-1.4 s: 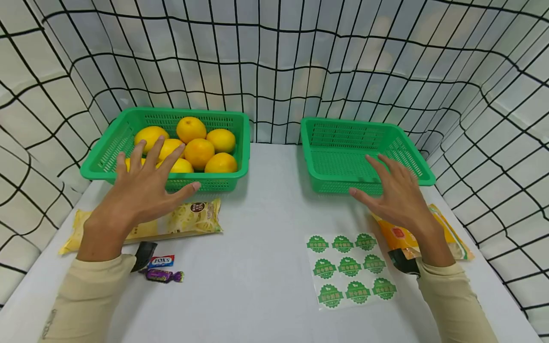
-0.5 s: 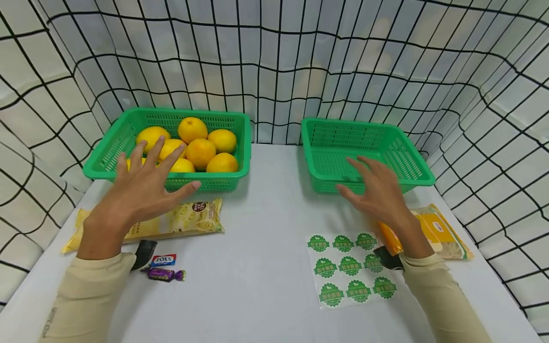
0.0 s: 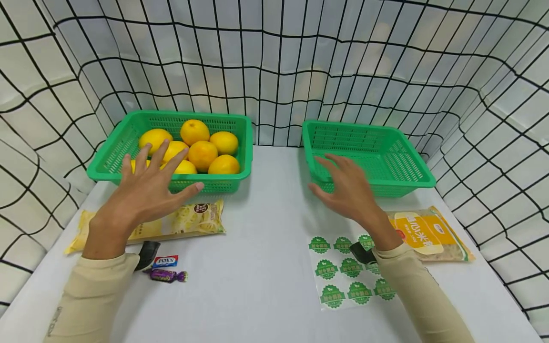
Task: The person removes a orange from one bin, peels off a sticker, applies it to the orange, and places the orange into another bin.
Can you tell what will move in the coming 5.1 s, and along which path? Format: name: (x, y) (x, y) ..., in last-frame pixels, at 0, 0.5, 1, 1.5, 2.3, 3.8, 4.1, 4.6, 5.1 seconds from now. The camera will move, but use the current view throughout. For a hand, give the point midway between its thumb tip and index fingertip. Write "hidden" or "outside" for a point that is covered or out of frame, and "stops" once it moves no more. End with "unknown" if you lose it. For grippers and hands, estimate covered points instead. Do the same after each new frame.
orange: (195, 132) (195, 132) (195, 132) (195, 132) (194, 134) (196, 141) (195, 138) (200, 127) (231, 141)
left hand: (185, 168) (184, 168) (145, 165) (141, 172) (141, 174) (144, 177) (143, 178) (145, 175) (150, 174)
right hand: (303, 172) (279, 170) (262, 166) (227, 145) (183, 130) (181, 141) (176, 139) (182, 126) (221, 141)

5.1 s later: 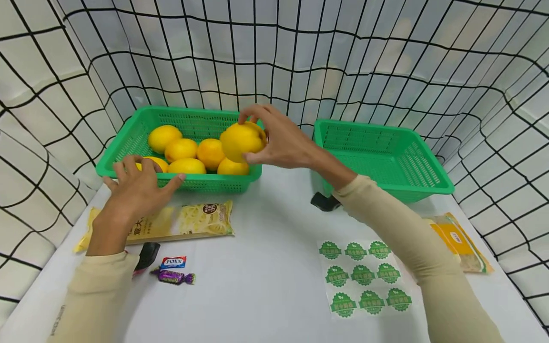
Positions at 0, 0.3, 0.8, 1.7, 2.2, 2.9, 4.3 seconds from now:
orange: (243, 142) (278, 199) (287, 232) (293, 232) (296, 232) stops
round green sticker: (329, 251) (329, 251) (329, 251) (329, 251) (329, 251) (331, 246) (304, 232)
left hand: (159, 172) (161, 172) (161, 172) (272, 225) stops
right hand: (233, 142) (269, 196) (278, 230) (293, 230) (322, 239) (324, 244) (300, 224)

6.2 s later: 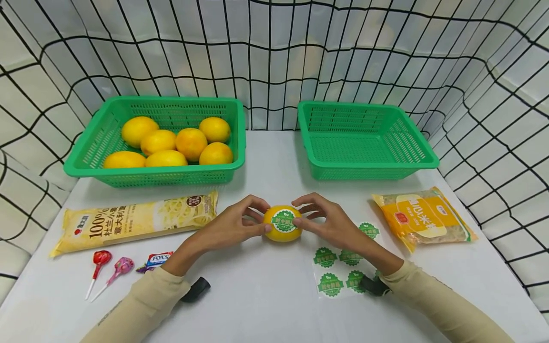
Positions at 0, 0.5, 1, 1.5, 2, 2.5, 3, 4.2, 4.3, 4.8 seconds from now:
orange: (282, 223) (282, 224) (282, 224) (281, 225) (282, 225) (282, 225) (282, 225) (314, 215) (321, 210) (342, 143)
round green sticker: (284, 221) (284, 223) (283, 222) (282, 223) (283, 224) (283, 224) (283, 225) (320, 211) (328, 205) (351, 138)
left hand: (260, 217) (263, 215) (260, 213) (262, 212) (263, 220) (263, 220) (262, 221) (278, 173) (286, 160) (300, 149)
right hand: (284, 215) (283, 217) (280, 216) (277, 215) (278, 213) (275, 220) (273, 221) (303, 210) (309, 205) (334, 140)

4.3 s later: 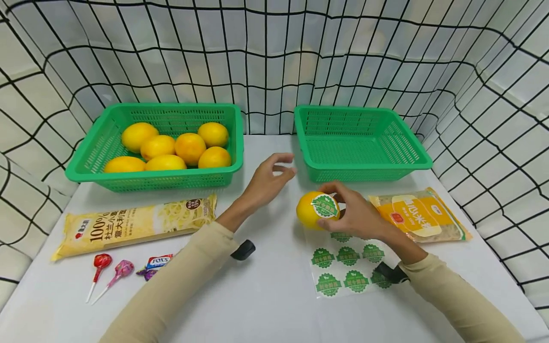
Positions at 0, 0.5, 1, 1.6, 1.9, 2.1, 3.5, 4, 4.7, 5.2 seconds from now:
orange: (317, 211) (337, 142) (326, 129) (320, 134) (319, 135) (317, 135) (318, 135) (317, 134) stops
round green sticker: (324, 206) (346, 140) (326, 125) (318, 129) (320, 131) stops
left hand: (283, 163) (297, 152) (294, 152) (296, 153) (295, 154) (296, 154) (297, 154) (296, 154) (296, 154) (274, 150)
right hand: (306, 206) (329, 143) (314, 128) (307, 130) stops

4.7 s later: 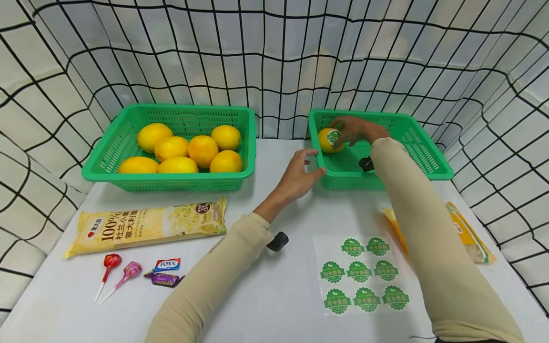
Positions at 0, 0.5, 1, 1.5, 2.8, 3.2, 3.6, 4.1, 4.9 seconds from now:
orange: (202, 151) (202, 151) (202, 151) (202, 151) (202, 151) (202, 152) (203, 153) (204, 154) (224, 132)
left hand: (310, 160) (288, 155) (245, 159) (193, 157) (163, 175) stops
right hand: (321, 137) (323, 136) (327, 133) (293, 135) (193, 143) (188, 148) (191, 151) (189, 153) (212, 127)

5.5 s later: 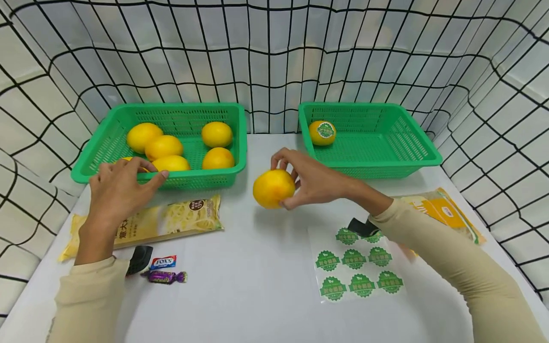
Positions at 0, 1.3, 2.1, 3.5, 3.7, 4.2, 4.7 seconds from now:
orange: (274, 189) (280, 213) stops
round green sticker: (347, 236) (347, 236) (347, 236) (347, 235) (347, 234) (327, 217) (287, 213)
left hand: (151, 172) (259, 207) stops
right hand: (266, 184) (278, 211) (334, 232) (333, 229) (334, 228) (317, 211) (281, 206)

